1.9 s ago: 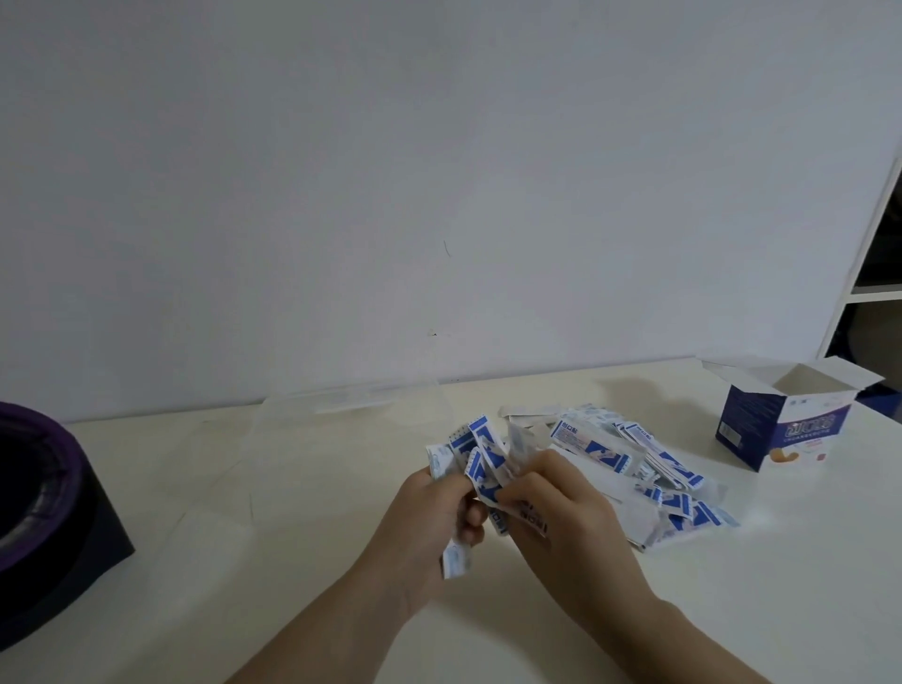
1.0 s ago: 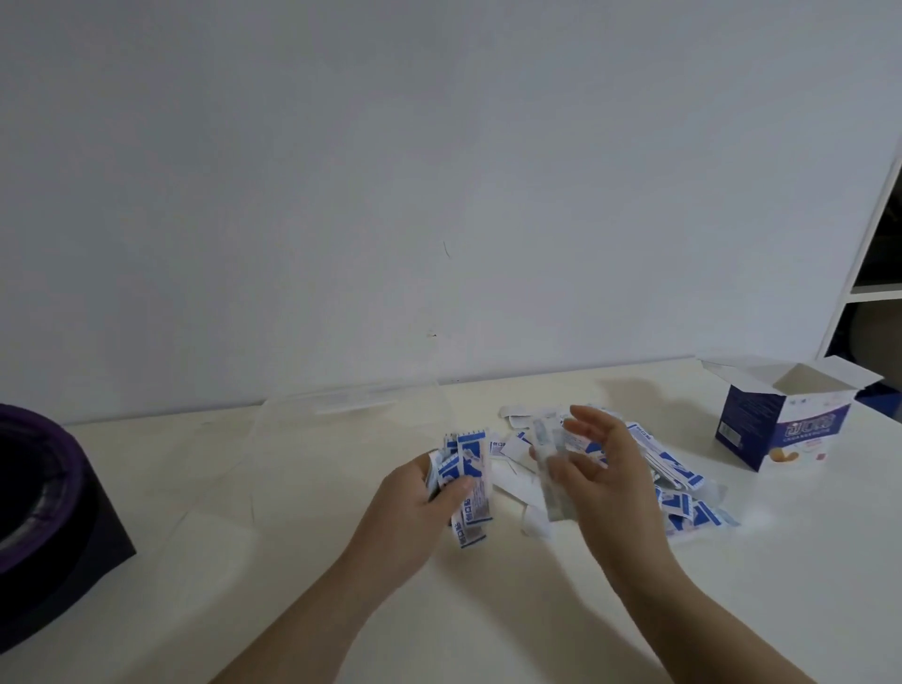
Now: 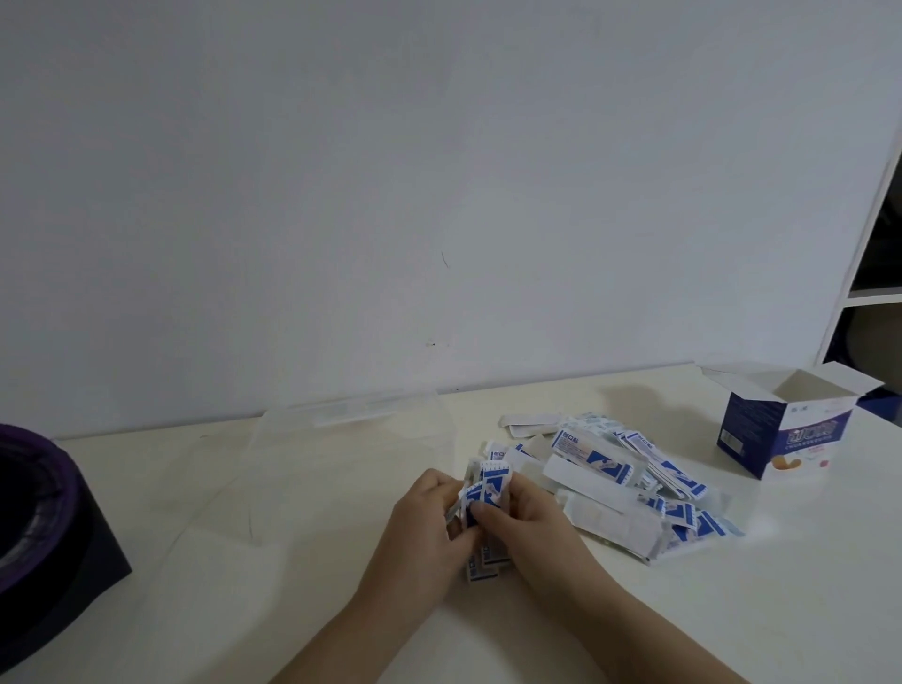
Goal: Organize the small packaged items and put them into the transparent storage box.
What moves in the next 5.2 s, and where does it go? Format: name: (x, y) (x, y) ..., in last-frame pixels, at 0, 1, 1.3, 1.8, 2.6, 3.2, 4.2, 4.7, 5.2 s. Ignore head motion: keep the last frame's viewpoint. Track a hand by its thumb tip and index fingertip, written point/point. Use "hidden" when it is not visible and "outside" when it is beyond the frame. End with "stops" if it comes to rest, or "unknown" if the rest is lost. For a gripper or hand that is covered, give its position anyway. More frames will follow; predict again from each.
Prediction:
stack of blue-and-white bandages: (486, 515) (498, 508) (494, 518) (497, 523) (522, 511) (539, 478) (505, 516) (500, 507) (461, 474)
stack of pale patterned bandages: (454, 511) (427, 514) (442, 494) (440, 491) (437, 482) (472, 505) (440, 524) (437, 525) (417, 518)
left hand: (483, 515)/(490, 508) (438, 463)/(470, 461) (476, 485)/(490, 480) (486, 470)/(491, 472) (454, 471)/(468, 449) (527, 497)/(506, 512) (520, 498)/(489, 503) (516, 489)/(496, 507) (475, 459)/(491, 478)
right hand: (473, 503)/(459, 490) (489, 498)/(478, 487) (469, 522)/(471, 493) (461, 531)/(510, 424) (477, 503)/(484, 501) (527, 416)/(515, 415) (475, 416)/(475, 461) (490, 375)/(489, 450) (426, 560)/(466, 387)

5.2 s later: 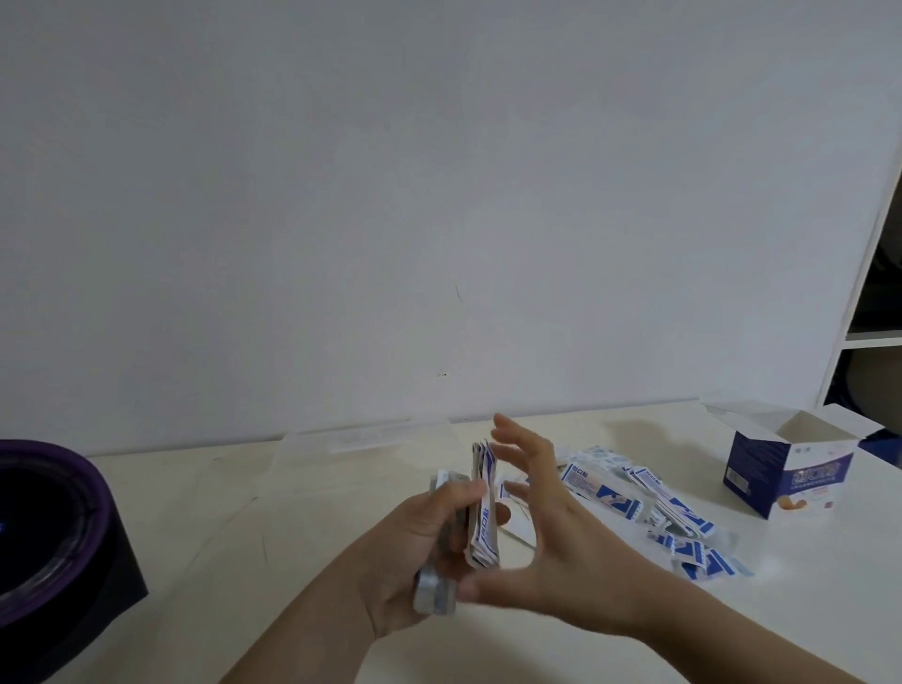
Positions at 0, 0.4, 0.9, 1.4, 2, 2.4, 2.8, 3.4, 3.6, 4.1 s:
stack of blue-and-white bandages: (483, 505) (484, 504) (480, 500) (470, 479) (415, 446) (302, 404) (322, 418) (289, 525) (288, 528) (289, 535)
stack of pale patterned bandages: (441, 547) (441, 547) (433, 542) (419, 530) (371, 500) (286, 461) (229, 422) (268, 454) stops
left hand: (497, 491)/(511, 510) (494, 488)/(515, 512) (501, 481)/(518, 501) (489, 466)/(500, 489) (417, 461)/(457, 453) (328, 414)/(377, 401) (261, 417)/(253, 423) (275, 461)/(281, 443) (273, 465)/(281, 451) (271, 466)/(282, 444)
right hand: (452, 589)/(488, 421) (454, 585)/(488, 493) (449, 589)/(480, 502) (457, 514)/(471, 441) (441, 441)/(425, 452) (359, 397)/(362, 410) (347, 403)/(359, 413) (316, 504)/(329, 517) (309, 507)/(319, 516) (302, 518)/(320, 513)

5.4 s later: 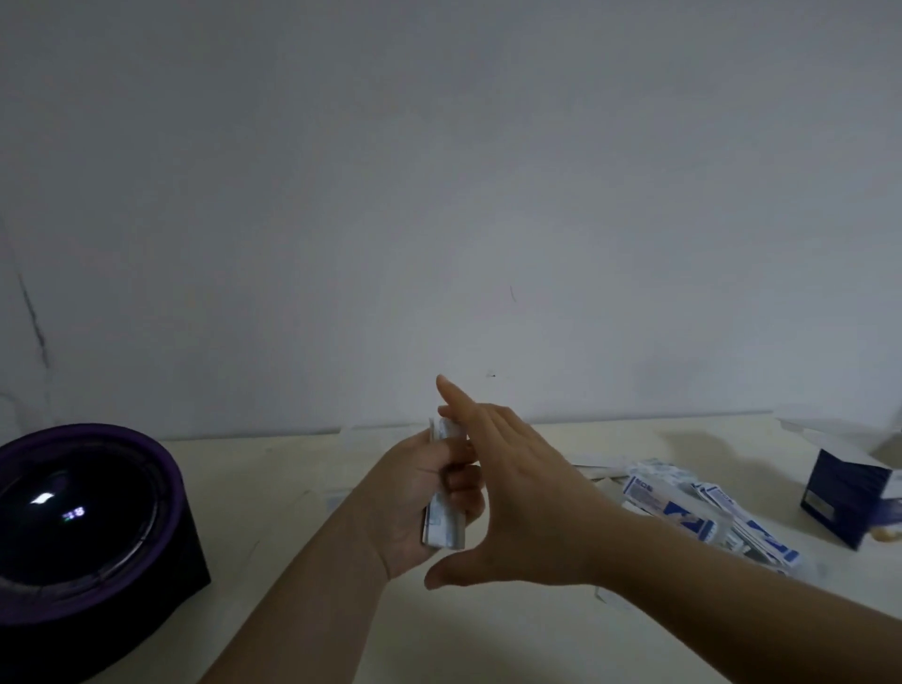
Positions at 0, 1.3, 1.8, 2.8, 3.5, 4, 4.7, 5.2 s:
stack of pale patterned bandages: (445, 487) (423, 378) (409, 497) (386, 531) (412, 513) stops
small bunch of pale patterned bandages: hidden hidden hidden hidden hidden hidden (644, 553) (590, 503)
left hand: (482, 442)/(483, 440) (382, 403)/(377, 366) (336, 460)/(354, 450) (334, 461)/(354, 445) (366, 452)/(374, 445) (396, 428)/(407, 411) (609, 560)/(631, 562) (650, 486)/(671, 487)
right hand: (420, 583)/(441, 366) (435, 367)/(424, 370) (405, 485)/(418, 480) (382, 503)/(389, 509) (574, 449)/(558, 445) (646, 558)/(642, 512) (685, 553)/(674, 541) (639, 520)/(609, 508)

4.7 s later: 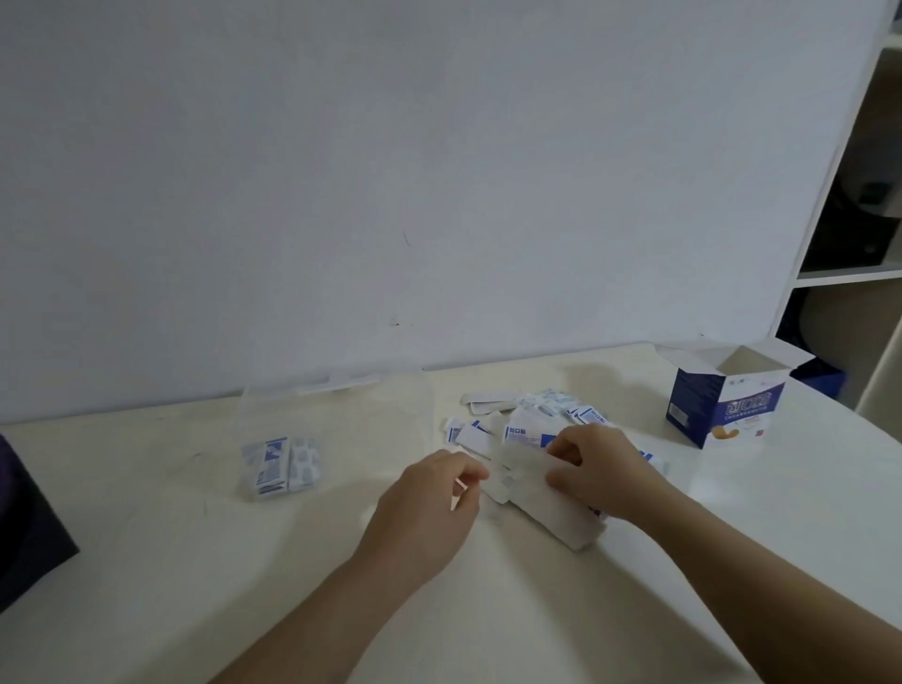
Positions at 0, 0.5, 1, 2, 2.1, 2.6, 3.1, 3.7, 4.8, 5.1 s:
small bunch of pale patterned bandages: (519, 472) (442, 429) (353, 429) (358, 429) (354, 424) (353, 429) (402, 458) (400, 475) (419, 484) (420, 473)
small bunch of blue-and-white bandages: hidden hidden hidden (553, 549) (553, 549) (553, 549) (553, 549) (543, 501) (498, 442) (467, 451)
left hand: (476, 481)/(494, 480) (489, 407)/(516, 407) (366, 408)/(378, 391) (378, 412)/(395, 397) (376, 407)/(392, 394) (374, 411)/(392, 401) (413, 426)/(442, 422) (424, 461)/(439, 443) (446, 431)/(465, 448) (462, 444)/(471, 443)
right hand: (553, 467)/(546, 458) (488, 440)/(464, 433) (468, 501)/(483, 466) (499, 488)/(487, 487) (486, 493)/(478, 479) (455, 431)/(445, 431) (473, 433)/(461, 419) (523, 522)/(534, 525) (480, 469)/(475, 455) (470, 478)/(449, 447)

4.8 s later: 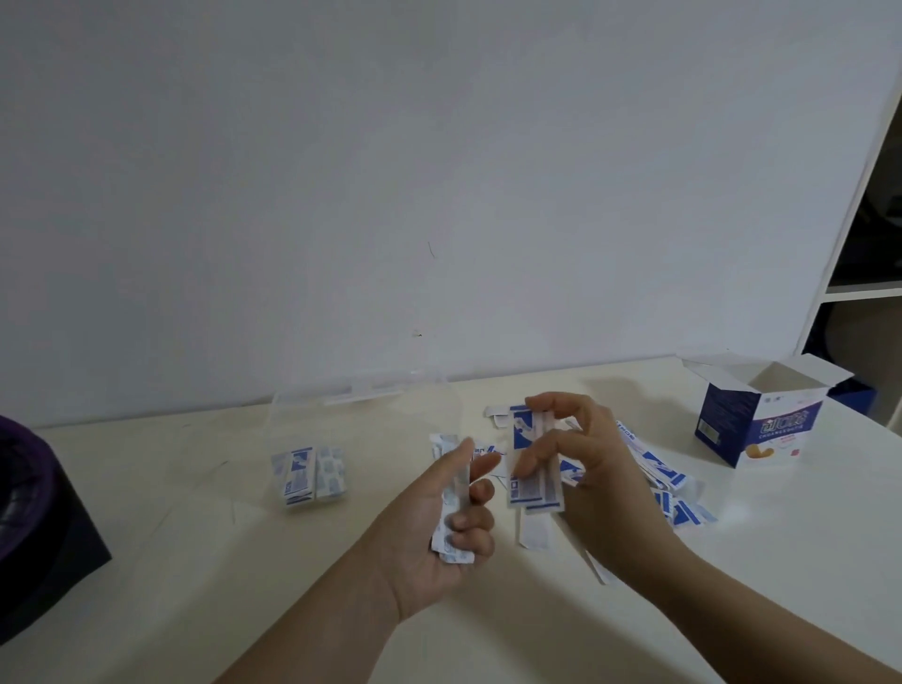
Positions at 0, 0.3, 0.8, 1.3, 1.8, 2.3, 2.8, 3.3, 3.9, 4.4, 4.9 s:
small bunch of pale patterned bandages: (452, 499) (454, 487) (445, 459) (445, 485) (429, 476) (402, 469) (402, 474) (406, 477) (428, 488) (420, 485) (415, 488)
small bunch of blue-and-white bandages: (533, 458) (502, 467) (528, 459) (527, 462) (484, 436) (447, 421) (447, 426) (449, 430) (482, 439) (465, 438) (459, 441)
left hand: (481, 446)/(498, 463) (498, 459)/(504, 459) (469, 457)/(485, 468) (467, 479)/(487, 494) (470, 450)/(473, 449) (444, 435)/(439, 433) (442, 439)/(437, 438) (445, 444)/(439, 443) (471, 454)/(466, 452) (464, 454)/(457, 452) (459, 454)/(452, 453)
right hand: (513, 485)/(511, 471) (503, 494)/(484, 463) (527, 439)/(496, 439) (508, 428)/(474, 434) (504, 394)/(466, 409) (539, 484)/(523, 496) (534, 496)/(529, 504) (540, 495)/(538, 506) (492, 437)/(483, 436) (575, 523)/(619, 507) (585, 523)/(588, 538)

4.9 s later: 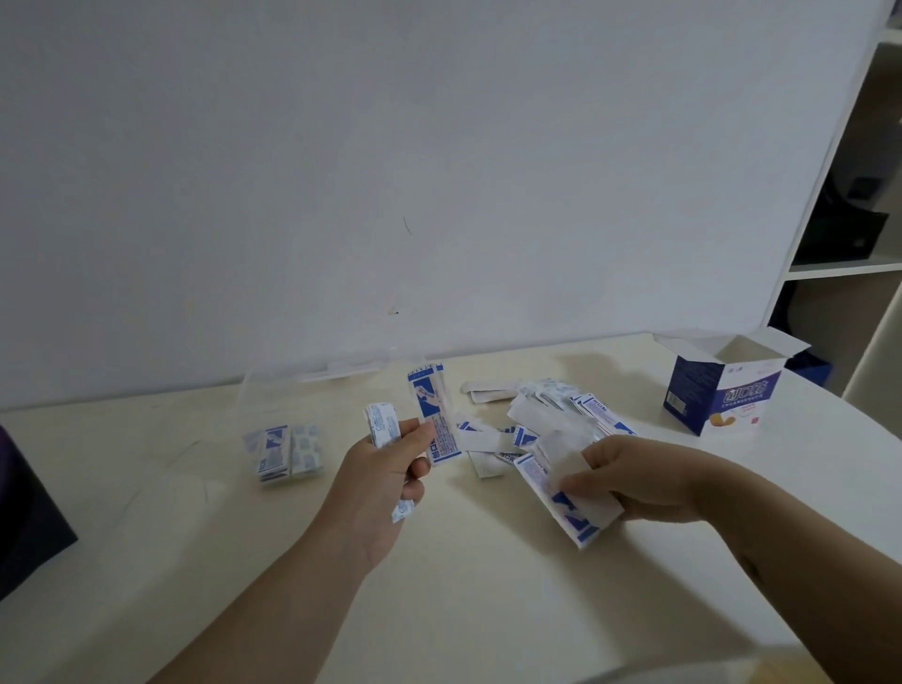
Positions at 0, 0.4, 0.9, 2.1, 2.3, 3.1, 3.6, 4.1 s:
small bunch of pale patterned bandages: (390, 460) (388, 465) (437, 476) (433, 467) (432, 469) (369, 436) (412, 457) (377, 446)
small bunch of blue-and-white bandages: (434, 413) (433, 422) (498, 447) (500, 455) (493, 454) (414, 419) (460, 445) (420, 427)
single blue-and-white bandage: (558, 502) (531, 527) (531, 527) (531, 527) (531, 527) (519, 515) (462, 444) (420, 427)
left hand: (434, 427)/(427, 426) (430, 436)/(425, 435) (488, 462)/(478, 459) (480, 450)/(480, 455) (488, 448)/(483, 458) (410, 424)/(407, 429) (456, 445)/(456, 451) (421, 429)/(416, 433)
right hand: (557, 490)/(560, 504) (548, 479)/(542, 471) (520, 450)/(506, 425) (520, 432)/(459, 425) (520, 450)/(455, 416) (511, 511)/(489, 468) (459, 424)/(471, 421) (539, 463)/(531, 469)

